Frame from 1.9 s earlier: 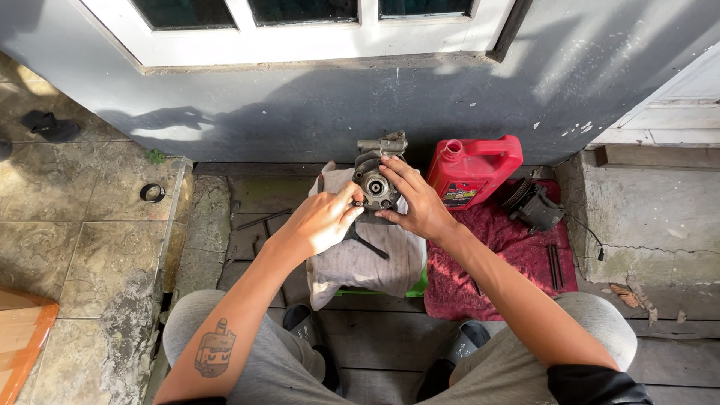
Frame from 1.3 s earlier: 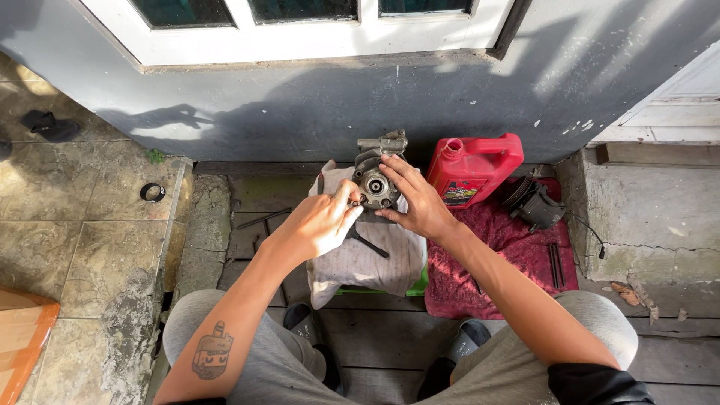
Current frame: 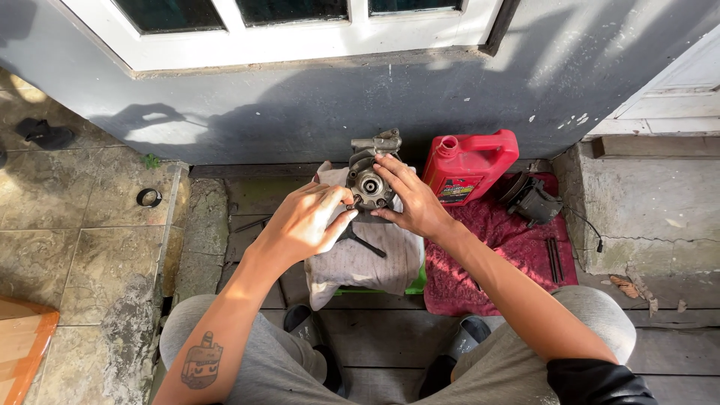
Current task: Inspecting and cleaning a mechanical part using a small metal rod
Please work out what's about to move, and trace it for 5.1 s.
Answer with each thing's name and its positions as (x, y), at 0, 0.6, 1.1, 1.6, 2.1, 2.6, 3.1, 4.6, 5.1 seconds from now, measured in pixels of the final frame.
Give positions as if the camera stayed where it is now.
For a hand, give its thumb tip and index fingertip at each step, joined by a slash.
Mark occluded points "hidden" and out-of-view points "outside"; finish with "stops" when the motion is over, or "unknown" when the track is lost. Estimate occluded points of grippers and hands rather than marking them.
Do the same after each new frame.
long thin metal bolt: (353, 202) (354, 201) (353, 202) (353, 203) (351, 203) (350, 202) (349, 201) (338, 194) (336, 170)
left hand: (351, 213)/(350, 204) (349, 210)/(351, 206) (347, 210)/(351, 206) (345, 210)/(350, 206) (341, 209)/(348, 205) (339, 209)/(347, 205) (338, 207)/(347, 204) (328, 198)/(327, 190) (304, 168)/(299, 165)
right hand: (370, 211)/(374, 166) (370, 212)/(374, 166) (371, 212)/(374, 166) (371, 211)/(374, 166) (371, 212)/(374, 167) (371, 211)/(375, 166) (371, 211)/(375, 166) (371, 212)/(376, 165) (374, 207)/(386, 147)

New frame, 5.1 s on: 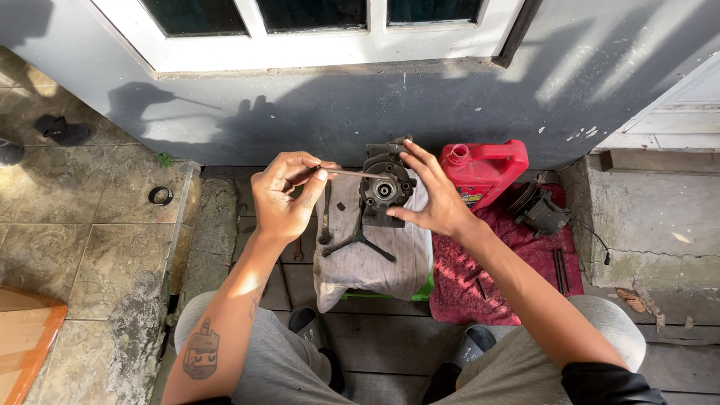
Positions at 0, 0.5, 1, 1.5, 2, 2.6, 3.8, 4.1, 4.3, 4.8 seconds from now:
long thin metal bolt: (353, 173) (377, 166) (419, 155) (412, 175) (415, 186) (419, 184) (406, 165) (409, 163) (406, 164) (406, 177)
left hand: (322, 170)/(317, 167) (338, 159)/(336, 155) (381, 153)/(376, 141) (395, 184)/(389, 161) (416, 204)/(416, 198) (417, 194)/(420, 189) (368, 157)/(377, 152) (374, 166)/(376, 156) (373, 175)/(376, 158) (386, 176)/(389, 170)
right hand: (386, 211)/(401, 152) (410, 180)/(412, 172) (462, 153)/(448, 177) (427, 179)/(427, 173) (415, 174)/(412, 166) (411, 173)/(404, 167) (443, 163)/(444, 167) (439, 166)/(441, 161) (440, 170)/(445, 160) (422, 190)/(427, 176)

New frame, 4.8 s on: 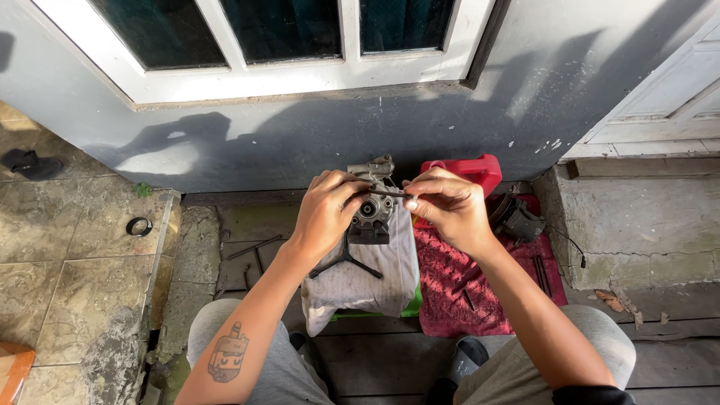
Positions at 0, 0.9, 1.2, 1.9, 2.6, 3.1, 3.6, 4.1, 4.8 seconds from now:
long thin metal bolt: (386, 194) (383, 208) (387, 205) (388, 205) (394, 178) (394, 172) (396, 171) (380, 184) (387, 197)
left hand: (367, 193)/(370, 188) (373, 197)/(377, 190) (372, 197)/(379, 190) (374, 198)/(381, 192) (361, 185)/(366, 179) (358, 181)/(353, 167) (345, 168)/(342, 171) (346, 170)/(350, 164) (378, 197)/(383, 183)
right hand: (402, 205)/(405, 191) (388, 224)/(393, 217) (392, 217)/(394, 208) (396, 218)/(401, 206) (425, 178)/(424, 169) (430, 173)/(433, 163) (466, 148)/(423, 160) (405, 202)/(402, 190) (393, 209)/(393, 199)

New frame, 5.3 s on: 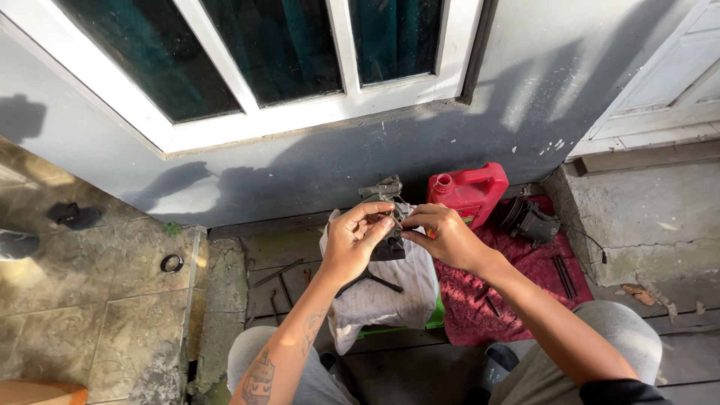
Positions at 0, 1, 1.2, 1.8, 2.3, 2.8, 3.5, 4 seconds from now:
left hand: (389, 221)/(392, 207) (389, 236)/(394, 225) (386, 237)/(392, 227) (390, 245)/(399, 228) (391, 241)/(393, 229) stops
right hand: (405, 234)/(401, 227) (409, 240)/(402, 231) (409, 243)/(405, 233) (411, 247)/(407, 236) (407, 245)/(400, 242) stops

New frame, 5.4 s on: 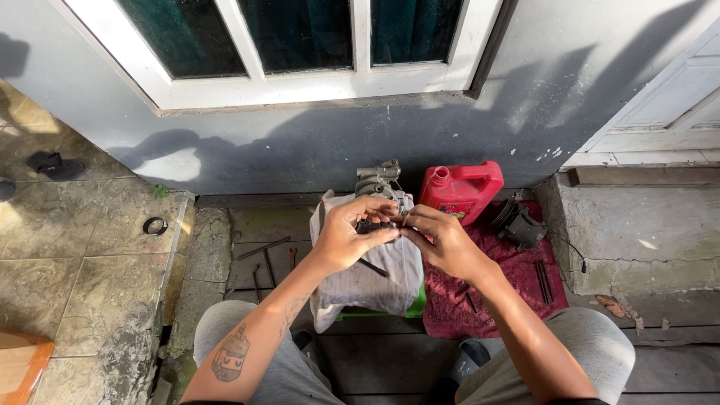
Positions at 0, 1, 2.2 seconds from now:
long thin metal bolt: (399, 226) (414, 214) (417, 207)
left hand: (400, 236)/(396, 208) (398, 231)/(395, 222) (386, 217)/(388, 208)
right hand: (403, 232)/(401, 230) (419, 214)/(424, 190) (442, 198)/(446, 201)

